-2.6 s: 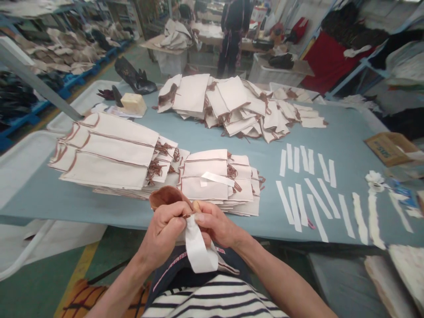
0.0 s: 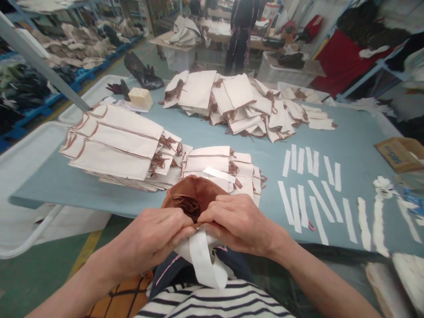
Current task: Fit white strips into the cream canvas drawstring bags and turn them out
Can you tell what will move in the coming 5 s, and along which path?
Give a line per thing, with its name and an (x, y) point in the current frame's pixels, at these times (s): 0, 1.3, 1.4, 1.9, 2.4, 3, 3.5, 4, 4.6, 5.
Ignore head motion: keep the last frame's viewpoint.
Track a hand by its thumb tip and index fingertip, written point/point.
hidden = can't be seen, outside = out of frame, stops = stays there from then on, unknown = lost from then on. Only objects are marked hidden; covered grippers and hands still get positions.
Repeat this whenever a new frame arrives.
cream canvas bag with brown lining: (195, 216) (81, 256) (59, 249) hidden hidden hidden hidden hidden hidden hidden
white strip: (203, 261) (62, 235) (43, 221) hidden hidden hidden hidden hidden hidden hidden
cream canvas bag with brown lining: (121, 147) (121, 147) (121, 147) (121, 147) (121, 147) (124, 147) (102, 134) (141, 190) (189, 206) (188, 211)
left hand: (190, 226)/(188, 238) (15, 215)/(23, 243) outside unknown
right hand: (201, 225)/(201, 228) (154, 202)/(159, 211) (156, 203)/(161, 214) (175, 204)/(177, 212) (218, 193)/(217, 199) (214, 194)/(215, 202) (187, 178)/(190, 178) (151, 168)/(148, 178) (190, 201)/(190, 209) (183, 206)/(192, 207)

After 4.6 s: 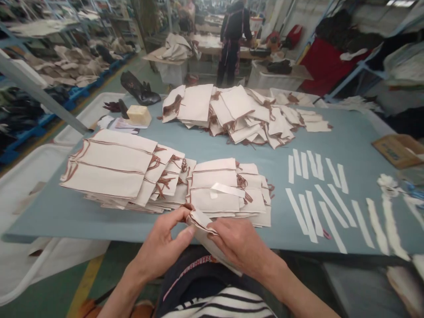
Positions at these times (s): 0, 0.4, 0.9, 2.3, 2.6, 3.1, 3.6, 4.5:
cream canvas bag with brown lining: (209, 237) (212, 248) (225, 254) (208, 235) (214, 232) (215, 226) (217, 229) (218, 244)
white strip: (228, 190) (228, 190) (228, 190) (228, 190) (225, 188) (217, 186) (238, 176) (221, 215)
left hand: (191, 225)/(195, 233) (209, 247)/(214, 258) (215, 247)/(219, 260) (189, 218)/(193, 235) (194, 220)/(196, 236) (196, 218)/(199, 228) (211, 201)/(209, 199) (213, 212)/(211, 224)
right hand: (211, 233)/(210, 239) (211, 248)/(218, 244) (215, 249)/(224, 246) (223, 221)/(218, 230) (237, 190)/(236, 188) (219, 188)/(222, 186) (234, 148)/(229, 163) (231, 207)/(241, 228)

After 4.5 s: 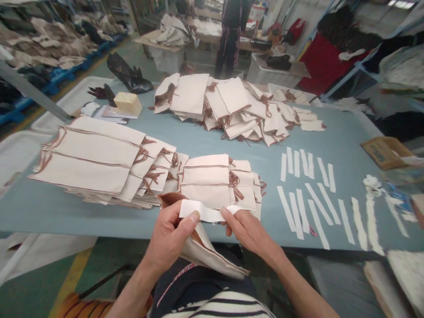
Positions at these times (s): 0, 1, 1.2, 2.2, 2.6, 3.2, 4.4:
cream canvas bag with brown lining: (202, 246) (207, 265) (189, 257) (210, 263) (215, 272) (202, 283) (188, 286)
white strip: (209, 213) (215, 231) (199, 264) (210, 255) (215, 253) (203, 265) outside
left hand: (198, 212)/(196, 224) (201, 259)/(193, 260) (194, 259)/(183, 277) (194, 242)/(205, 259) (204, 245)/(207, 269) (190, 249)/(194, 268) (189, 266)/(192, 289)
right hand: (219, 206)/(229, 227) (215, 219)/(216, 225) (201, 236)/(200, 246) (213, 242)/(222, 255) (219, 241)/(225, 253) (206, 249)/(216, 263) (199, 267)/(205, 259)

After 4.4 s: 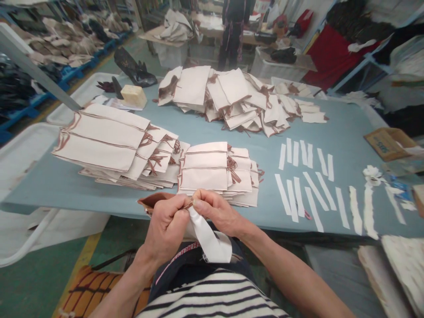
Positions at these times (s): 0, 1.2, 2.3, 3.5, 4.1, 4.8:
cream canvas bag with brown lining: (182, 221) (202, 211) (205, 204) (204, 200) (208, 209) (212, 212)
white strip: (209, 240) (210, 253) (213, 243) (219, 234) (213, 223) hidden
left hand: (184, 209)/(185, 225) (190, 209)/(208, 211) (199, 208)/(195, 220) (208, 212)/(198, 226) (208, 190)/(191, 199) (200, 190)/(192, 199)
right hand: (190, 201)/(198, 209) (201, 212)/(210, 211) (215, 210)/(209, 216) (208, 215)/(219, 218) (201, 190)/(218, 200) (224, 173)/(219, 178)

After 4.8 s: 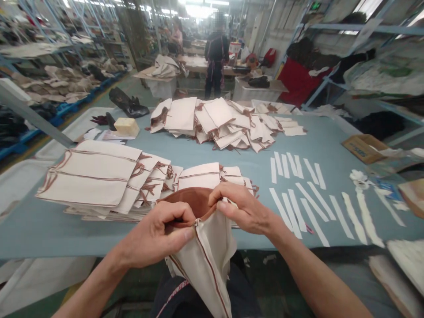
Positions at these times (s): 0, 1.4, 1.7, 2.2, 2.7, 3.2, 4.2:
cream canvas bag with brown lining: (205, 252) (189, 270) (187, 276) (189, 271) (190, 261) (198, 249) (194, 259)
left hand: (192, 227)/(184, 238) (184, 232)/(178, 243) (184, 236)/(175, 248) (183, 232)/(181, 248) (181, 225)/(175, 238) (186, 214)/(183, 227) (181, 229)/(179, 238)
right hand: (215, 205)/(211, 210) (189, 243)/(188, 223) (187, 241)/(187, 225) (190, 232)/(190, 234) (186, 223)/(187, 228) (191, 216)/(194, 219) (190, 227)/(192, 228)

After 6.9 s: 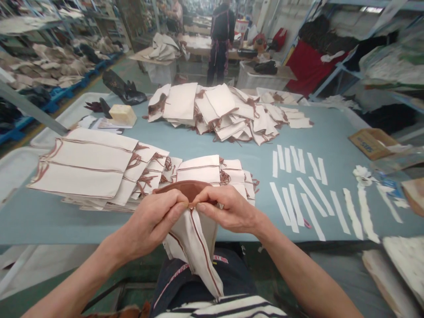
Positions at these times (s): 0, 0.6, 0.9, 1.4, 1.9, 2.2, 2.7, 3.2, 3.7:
cream canvas bag with brown lining: (193, 237) (190, 249) (183, 257) (183, 260) (186, 256) (180, 256) (177, 267) (184, 273) (187, 271)
left hand: (183, 202)/(182, 217) (182, 202)/(171, 223) (171, 190)/(173, 218) (194, 228)/(182, 229) (187, 218)/(189, 225) (180, 218)/(185, 222) (175, 218)/(170, 231) (187, 215)/(171, 236) (188, 224)/(181, 235)
right hand: (197, 205)/(194, 210) (191, 215)/(212, 215) (212, 205)/(221, 204) (214, 202)/(219, 200) (199, 216)/(196, 201) (184, 218)/(191, 218) (182, 220)/(186, 224) (188, 226)/(200, 228) (193, 223)/(199, 229)

